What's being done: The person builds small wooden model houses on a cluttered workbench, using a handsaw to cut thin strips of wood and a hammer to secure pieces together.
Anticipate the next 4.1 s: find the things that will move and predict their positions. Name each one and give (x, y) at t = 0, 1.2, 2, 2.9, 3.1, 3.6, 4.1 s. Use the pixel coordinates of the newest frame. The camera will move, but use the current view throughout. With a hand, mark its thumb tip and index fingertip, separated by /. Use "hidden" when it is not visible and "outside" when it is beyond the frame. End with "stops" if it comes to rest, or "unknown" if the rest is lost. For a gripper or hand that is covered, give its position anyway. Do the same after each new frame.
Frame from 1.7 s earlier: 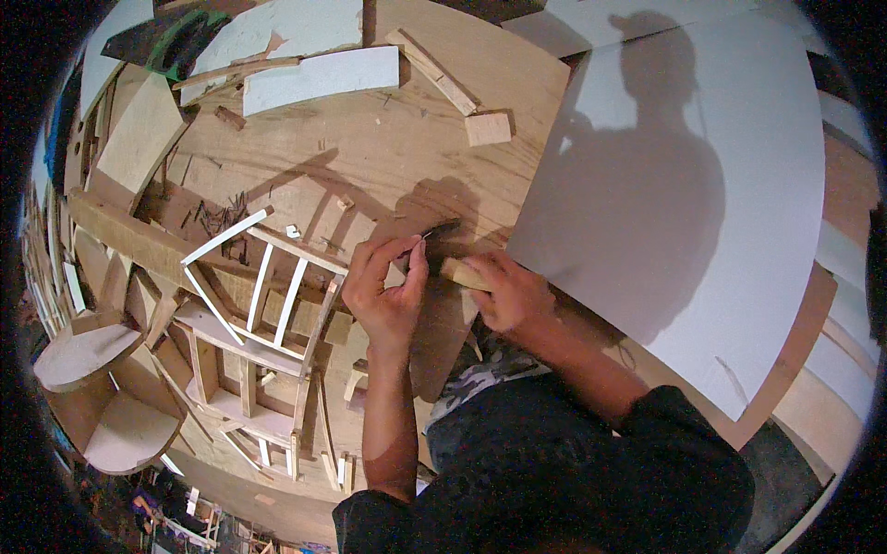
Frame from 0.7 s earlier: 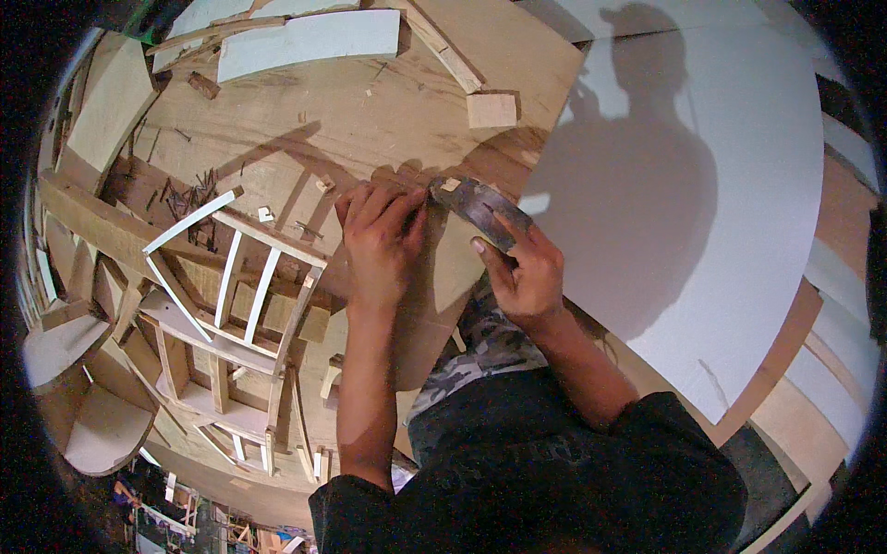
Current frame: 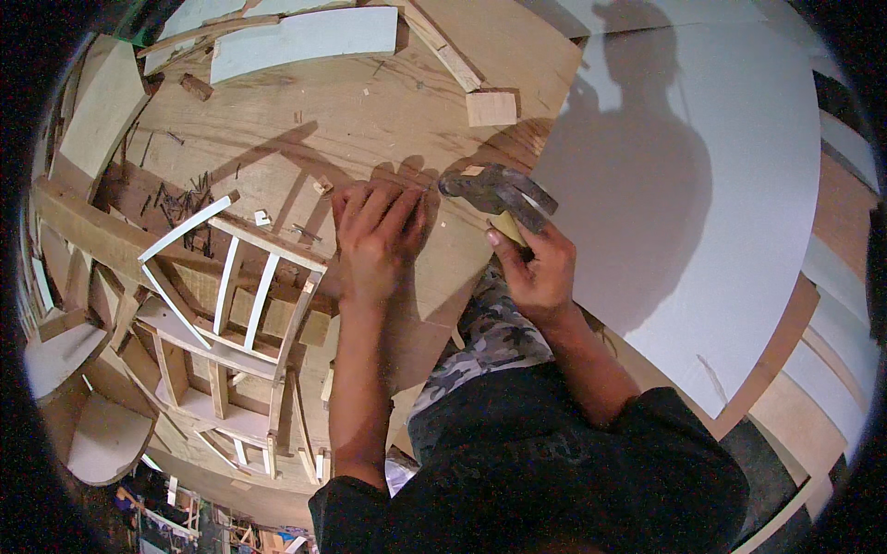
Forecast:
claw hammer with wooden handle: (504, 215) (488, 201) (492, 190) (492, 182) (485, 182) (467, 180) (458, 171)
small metal nail: (424, 193) (419, 174) (410, 169) (405, 163) (403, 163) hidden hidden
left hand: (417, 206)/(416, 190) (411, 193)/(403, 172) (402, 180)/(396, 164) (393, 181)/(390, 159) (393, 178)/(385, 158) (392, 185)/(382, 153) (385, 165)/(380, 141)
right hand: (491, 237)/(499, 209) (479, 219)/(490, 187) (481, 211)/(488, 180) (477, 204)/(490, 174) (474, 203)/(485, 171) (459, 200)/(462, 169) (449, 190)/(454, 154)

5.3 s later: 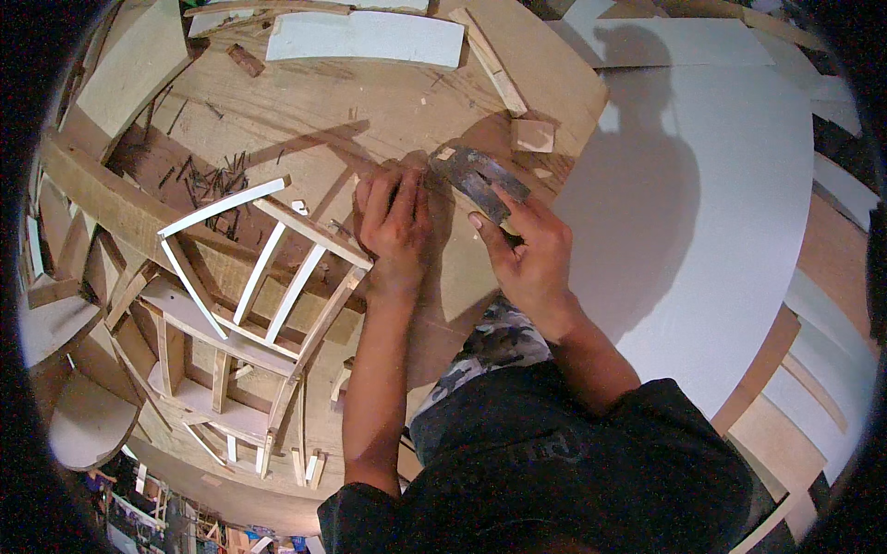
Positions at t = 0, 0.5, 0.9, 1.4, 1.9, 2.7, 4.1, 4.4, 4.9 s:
claw hammer with wooden handle: (486, 197) (483, 195) (482, 195) (480, 195) (497, 194) (508, 207) (524, 209) stops
small metal nail: hidden hidden hidden hidden (425, 175) (435, 184) (466, 178) stops
left hand: (418, 185)/(416, 167) (419, 185)/(417, 167) (420, 187)/(417, 169) (419, 186)/(418, 167) (419, 181)/(416, 166) (430, 196)/(425, 183) (455, 185)/(453, 175) stops
right hand: (480, 218)/(492, 182) (479, 218)/(490, 182) (478, 219)/(487, 184) (480, 218)/(488, 182) (489, 213)/(499, 176) (496, 227)/(503, 200) (510, 230)/(525, 187) stops

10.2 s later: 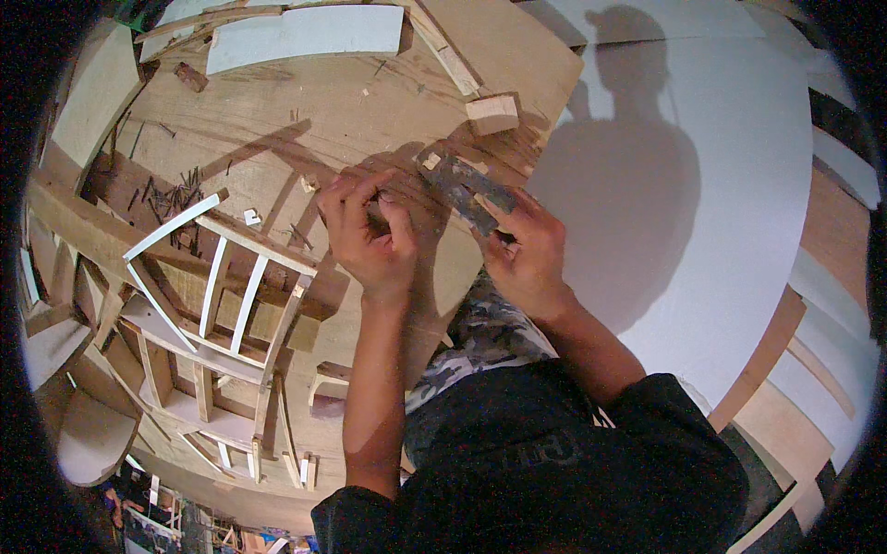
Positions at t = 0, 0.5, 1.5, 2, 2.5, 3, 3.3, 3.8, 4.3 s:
claw hammer with wooden handle: (475, 199) (480, 193) (484, 204) (421, 201) (431, 197) stops
small metal nail: (412, 172) (412, 172) (404, 229) (316, 343) (302, 393) (281, 336) (285, 334) (288, 331) (297, 318)
left hand: (388, 196)/(387, 173) (393, 191)/(390, 168) (420, 252)/(407, 245) (334, 347)/(318, 345) (315, 384)/(302, 387) (290, 346)/(267, 345) (294, 342)/(275, 338) stops
right hand: (479, 225)/(481, 187) (476, 214)/(484, 179) (477, 222)/(484, 185) (433, 220)/(410, 181) (332, 371)/(310, 372) (305, 322)/(291, 315) (308, 320)/(298, 311) (310, 318)/(302, 306) (312, 308)/(314, 293)

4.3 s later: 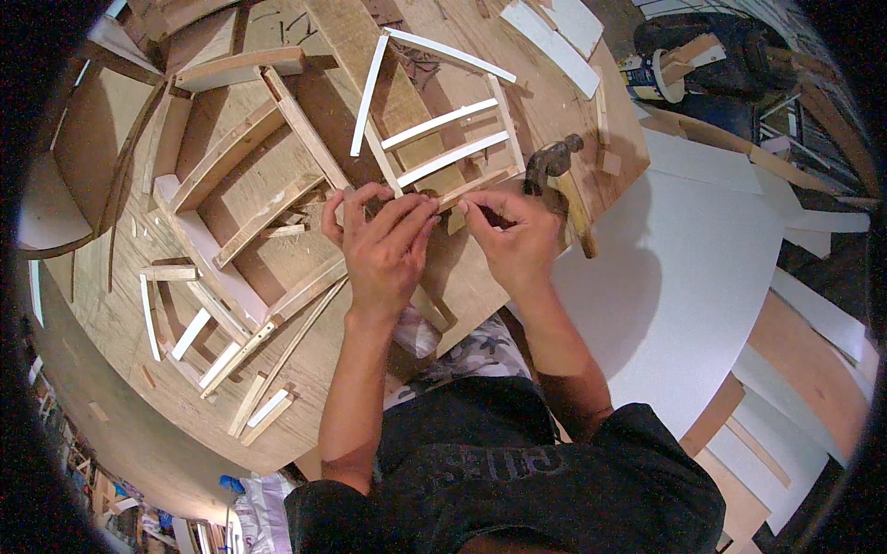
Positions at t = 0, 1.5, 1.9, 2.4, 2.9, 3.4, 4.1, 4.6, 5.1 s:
claw hammer with wooden handle: (565, 186) (565, 186) (565, 186) (565, 186) (532, 224) (527, 219) (522, 224) (559, 227) (513, 274)
left hand: (427, 221)/(431, 201) (426, 221)/(435, 201) (427, 220)/(434, 202) (442, 216)/(445, 191) (439, 215)/(440, 198) stops
right hand: (466, 205)/(470, 196) (464, 199)/(471, 196) (495, 204)/(500, 196) (556, 185)/(572, 164) (528, 213)/(509, 227) (518, 209)/(505, 222) (516, 210)/(509, 213) (541, 224)/(532, 219) (486, 283)/(503, 229)

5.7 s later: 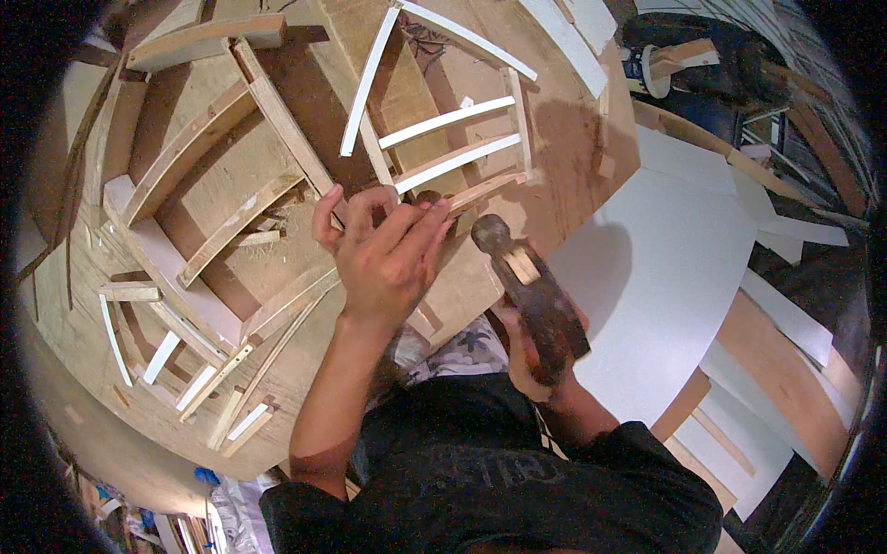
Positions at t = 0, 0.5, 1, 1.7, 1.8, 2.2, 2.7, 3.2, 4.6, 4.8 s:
claw hammer with wooden handle: (532, 302) (563, 283) (528, 277) (545, 284) (522, 269) (545, 274) (521, 270) (514, 264) (546, 233) (546, 189)
left hand: (437, 220)/(443, 204) (439, 218)/(445, 203) (439, 220)/(444, 203) (435, 221)/(441, 203) (435, 220)/(441, 204) (432, 221)/(440, 204) (433, 216)/(440, 201) (435, 218)/(444, 200) (405, 237)/(387, 203) (381, 258)/(337, 211)
right hand: (486, 301)/(517, 238) (528, 292)/(529, 262) (489, 288)/(503, 254) (500, 282)/(504, 257) (491, 280)/(497, 255) (500, 281)/(507, 249) (488, 281)/(503, 240) (489, 276)/(501, 245) (535, 235)/(536, 224) (546, 197)/(559, 155)

